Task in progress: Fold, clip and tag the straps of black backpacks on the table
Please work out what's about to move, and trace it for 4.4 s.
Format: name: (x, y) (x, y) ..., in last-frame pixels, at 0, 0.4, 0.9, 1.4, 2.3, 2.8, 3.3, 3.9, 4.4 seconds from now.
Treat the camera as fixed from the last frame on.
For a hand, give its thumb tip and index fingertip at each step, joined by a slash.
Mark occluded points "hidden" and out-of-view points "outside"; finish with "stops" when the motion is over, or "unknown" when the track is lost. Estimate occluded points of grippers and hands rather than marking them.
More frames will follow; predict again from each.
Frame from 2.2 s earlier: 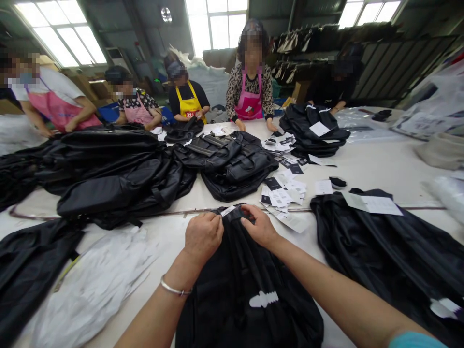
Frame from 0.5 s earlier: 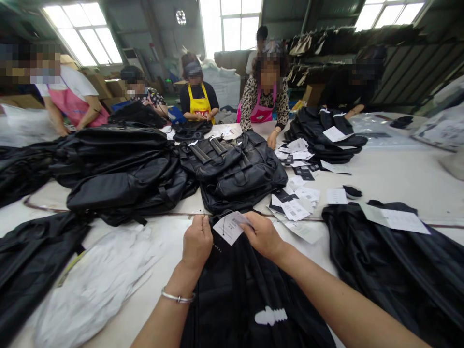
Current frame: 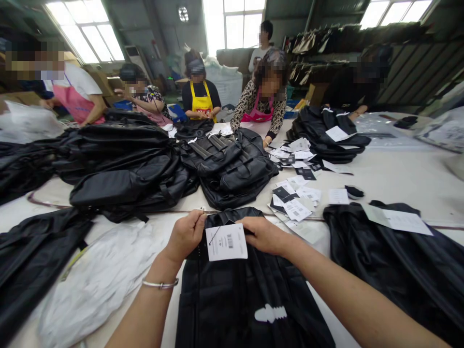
black backpack: (248, 292) (247, 287) (248, 277) (248, 277) (245, 279) (245, 279) (240, 278) (233, 270) (237, 271)
black and white hang tags: (226, 242) (229, 228) (227, 243) (223, 258) (254, 216) (256, 217) (256, 216) (243, 209) (249, 207)
left hand: (205, 218)/(205, 221) (210, 218)/(207, 222) (213, 215)/(213, 218) (208, 221)/(209, 228) (229, 203)/(230, 209) (229, 218)/(232, 213) (231, 211)/(232, 218) (230, 220)/(231, 217) (236, 223)/(235, 225)
right hand: (243, 236)/(235, 231) (243, 223)/(243, 228) (236, 245)/(227, 236) (232, 258)/(227, 235) (261, 214)/(263, 220) (260, 213)/(260, 216) (257, 212)/(260, 214) (245, 205)/(250, 208) (252, 204)/(258, 207)

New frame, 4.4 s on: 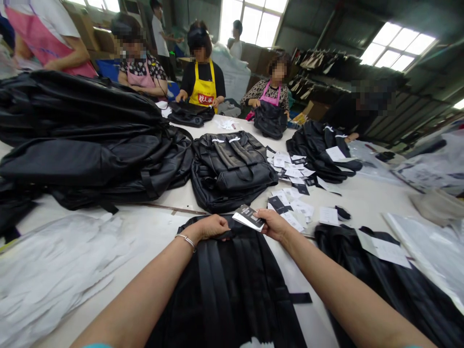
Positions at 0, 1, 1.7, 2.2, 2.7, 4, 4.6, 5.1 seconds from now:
black backpack: (228, 298) (230, 298) (231, 298) (228, 297) (233, 312) stops
black and white hang tags: (249, 217) (241, 229) (243, 229) (246, 233) (239, 241) (239, 262) (239, 260) (237, 254)
left hand: (231, 234)/(228, 236) (230, 233)/(234, 233) (232, 237)/(232, 234) (225, 233)/(230, 235) (221, 212)/(222, 215) (234, 265)/(232, 273) (250, 277)/(257, 266) (240, 254)/(241, 254)
right hand: (254, 215)/(259, 219) (248, 227)/(250, 229) (249, 228)/(251, 229) (253, 228)/(256, 232) (248, 241)/(246, 243) (247, 263)/(247, 268) (251, 256)/(237, 253) (254, 260)/(246, 237)

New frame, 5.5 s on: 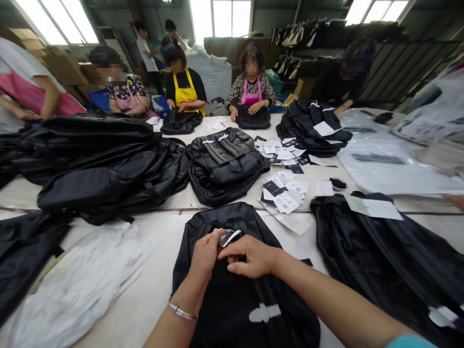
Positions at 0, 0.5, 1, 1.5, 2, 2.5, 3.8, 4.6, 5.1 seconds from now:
black backpack: (241, 282) (241, 282) (241, 282) (241, 282) (233, 337) outside outside outside (247, 341)
black and white hang tags: (228, 237) (204, 192) (204, 186) (215, 204) stops
left hand: (220, 229)/(225, 232) (195, 189)/(201, 191) (222, 204)/(219, 184) (203, 280)/(209, 277) (166, 270)/(193, 260) (169, 276)/(183, 268) (209, 294)/(217, 293) outside outside
right hand: (232, 267)/(220, 259) (240, 233)/(235, 228) (246, 250)/(241, 248) (247, 270)/(242, 269) (246, 301)/(241, 301) outside outside outside outside

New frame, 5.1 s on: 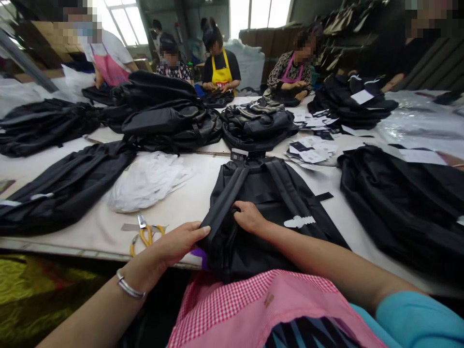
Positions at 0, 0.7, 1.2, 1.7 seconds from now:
left hand: (213, 229)/(216, 235) (221, 231)/(221, 237) (222, 219)/(230, 226) (228, 217)/(230, 224)
right hand: (236, 214)/(228, 212) (229, 213)/(221, 190) (231, 212)/(222, 205) (230, 211)/(222, 204)

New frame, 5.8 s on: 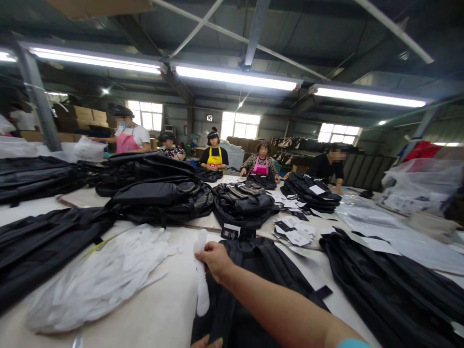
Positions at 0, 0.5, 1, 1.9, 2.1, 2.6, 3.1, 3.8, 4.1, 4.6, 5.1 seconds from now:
black backpack: hidden (248, 313) (268, 325) (277, 323) (275, 329) (268, 323) (268, 319) (271, 327) (269, 325) stops
white plastic strap clip: (202, 278) (206, 251) (263, 342) outside outside outside (239, 347) (218, 334) (222, 331) (223, 337) (224, 339)
right hand: (194, 253)/(201, 252) (198, 241)/(200, 246) (256, 338)/outside (232, 329)/(239, 344) (233, 329)/(242, 344) (248, 347)/outside outside/(243, 344) (219, 340)/outside (222, 332)/(224, 343) (226, 341)/(215, 333) (221, 342)/(217, 337)

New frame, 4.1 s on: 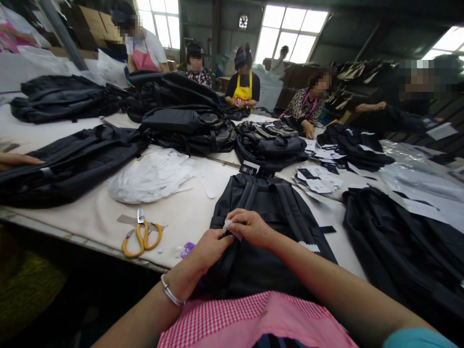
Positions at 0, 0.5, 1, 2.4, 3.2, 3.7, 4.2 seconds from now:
black backpack: (268, 232) (268, 233) (268, 232) (268, 234) (272, 233) (273, 234) (278, 235)
left hand: (236, 236)/(235, 244) (238, 236)/(236, 245) (237, 236)/(235, 245) (229, 223)/(227, 239) (234, 224)/(228, 239) (239, 222)/(238, 235) (239, 243)/(238, 244)
right hand: (229, 227)/(229, 232) (232, 232)/(224, 226) (228, 232)/(225, 228) (233, 227)/(237, 236) (238, 227)/(242, 242) (245, 226)/(247, 237) (242, 221)/(243, 236)

